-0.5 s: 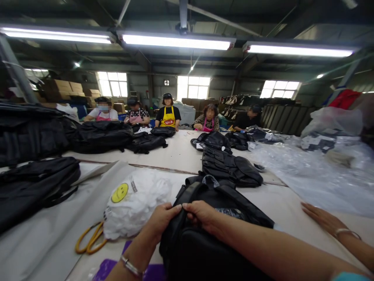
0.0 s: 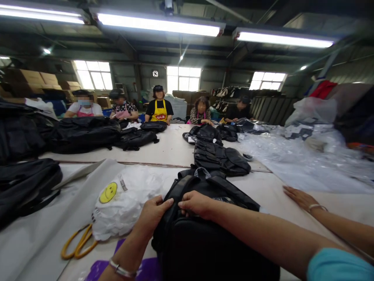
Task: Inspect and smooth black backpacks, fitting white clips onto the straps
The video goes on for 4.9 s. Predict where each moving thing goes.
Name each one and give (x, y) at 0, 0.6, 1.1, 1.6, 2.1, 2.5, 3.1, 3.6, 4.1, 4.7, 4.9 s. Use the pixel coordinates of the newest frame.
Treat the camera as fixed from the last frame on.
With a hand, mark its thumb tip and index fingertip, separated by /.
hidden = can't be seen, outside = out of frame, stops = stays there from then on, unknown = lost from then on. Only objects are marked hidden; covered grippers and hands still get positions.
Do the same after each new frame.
white strap clip: hidden (180, 204) (182, 202) (185, 201) (177, 201) (173, 198) (174, 200) (174, 202) (174, 203) stops
left hand: (175, 200)/(172, 204) (175, 198)/(173, 204) (175, 200)/(175, 209) (174, 201)/(170, 213) (174, 199)/(175, 208) (174, 199)/(180, 201) (174, 199)/(181, 203) (174, 200)/(180, 203) (173, 200)/(179, 205) (174, 208)/(177, 214) (174, 205)/(179, 209)
right hand: (180, 207)/(182, 209) (182, 208)/(183, 210) (179, 208)/(183, 210) (186, 208)/(178, 200) (175, 198)/(171, 200) (171, 199)/(167, 194) (171, 199)/(169, 194) (170, 200)/(170, 195) (171, 197)/(173, 200) (162, 185)/(162, 186) (168, 194)/(166, 195)

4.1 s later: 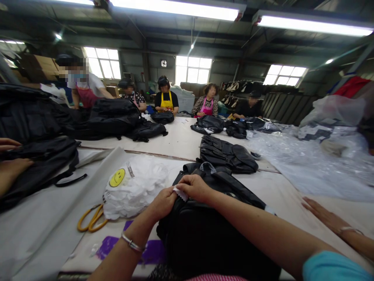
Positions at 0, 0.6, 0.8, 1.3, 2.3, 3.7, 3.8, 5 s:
black backpack: (217, 222) (213, 216) (215, 221) (212, 212) (216, 223) (219, 219) stops
left hand: (180, 190)/(185, 195) (180, 197)/(183, 203) (180, 194)/(185, 199) (181, 195)/(184, 202) (178, 185)/(174, 198) unknown
right hand: (177, 186)/(179, 190) (169, 174)/(169, 175) (174, 184)/(173, 184) (175, 187)/(176, 188) (184, 196)/(179, 195) (185, 194)/(176, 181) (201, 192)/(193, 178) (253, 230)/(249, 217)

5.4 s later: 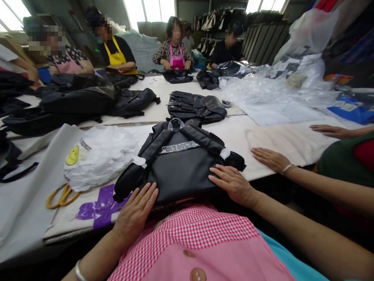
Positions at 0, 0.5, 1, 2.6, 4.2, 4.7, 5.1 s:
black backpack: (181, 164) (181, 163) (179, 162) (236, 124) (228, 97) (212, 112) (237, 127)
white strap clip: (140, 162) (140, 162) (140, 162) hidden hidden hidden (216, 113)
left hand: (145, 207)/(158, 193) (173, 200)/(184, 187) (165, 196)/(175, 186) (198, 120)/(199, 123) unknown
right hand: (225, 183)/(210, 179) (217, 192)/(205, 179) (192, 202)/(181, 180) (267, 133)/(259, 135) (255, 117)/(257, 115) (266, 127)/(251, 120) (288, 134)/(274, 127)

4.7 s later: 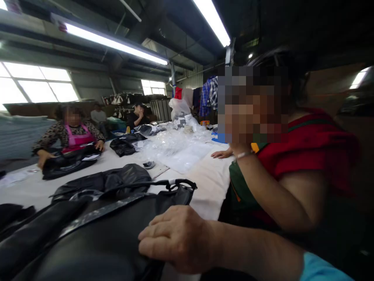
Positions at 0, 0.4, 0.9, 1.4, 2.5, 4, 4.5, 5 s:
black backpack: (99, 238) (161, 198) (173, 194) (175, 200) stops
black backpack: (102, 182) (102, 182) (102, 182) (102, 182) (113, 198) (81, 271) outside outside
white strap clip: hidden (132, 198) (152, 210) (155, 214) (155, 214) (155, 214) hidden hidden
right hand: (153, 259)/(132, 261) (198, 194)/(186, 193) (206, 202)/(196, 194) (208, 212)/(200, 196) outside outside outside/(130, 272) outside/(133, 268)

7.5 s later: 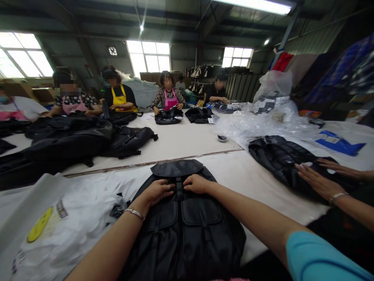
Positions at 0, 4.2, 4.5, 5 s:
left hand: (174, 188)/(176, 183) (161, 167)/(161, 168) (152, 184)/(154, 174) (153, 249)/(159, 221)
right hand: (186, 189)/(183, 189) (197, 167)/(196, 165) (205, 174)/(204, 165) (211, 236)/(199, 216)

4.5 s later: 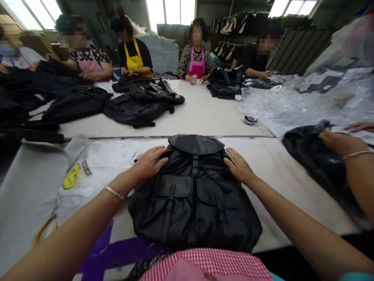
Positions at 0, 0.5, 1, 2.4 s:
black backpack: (195, 195) (195, 197) (193, 203) (191, 202)
left hand: (167, 159)/(168, 149) (165, 221)/(172, 197) (154, 227)/(150, 235) (154, 219)/(145, 229)
right hand: (225, 158)/(225, 148) (225, 223)/(215, 201) (226, 227)/(218, 206) unknown

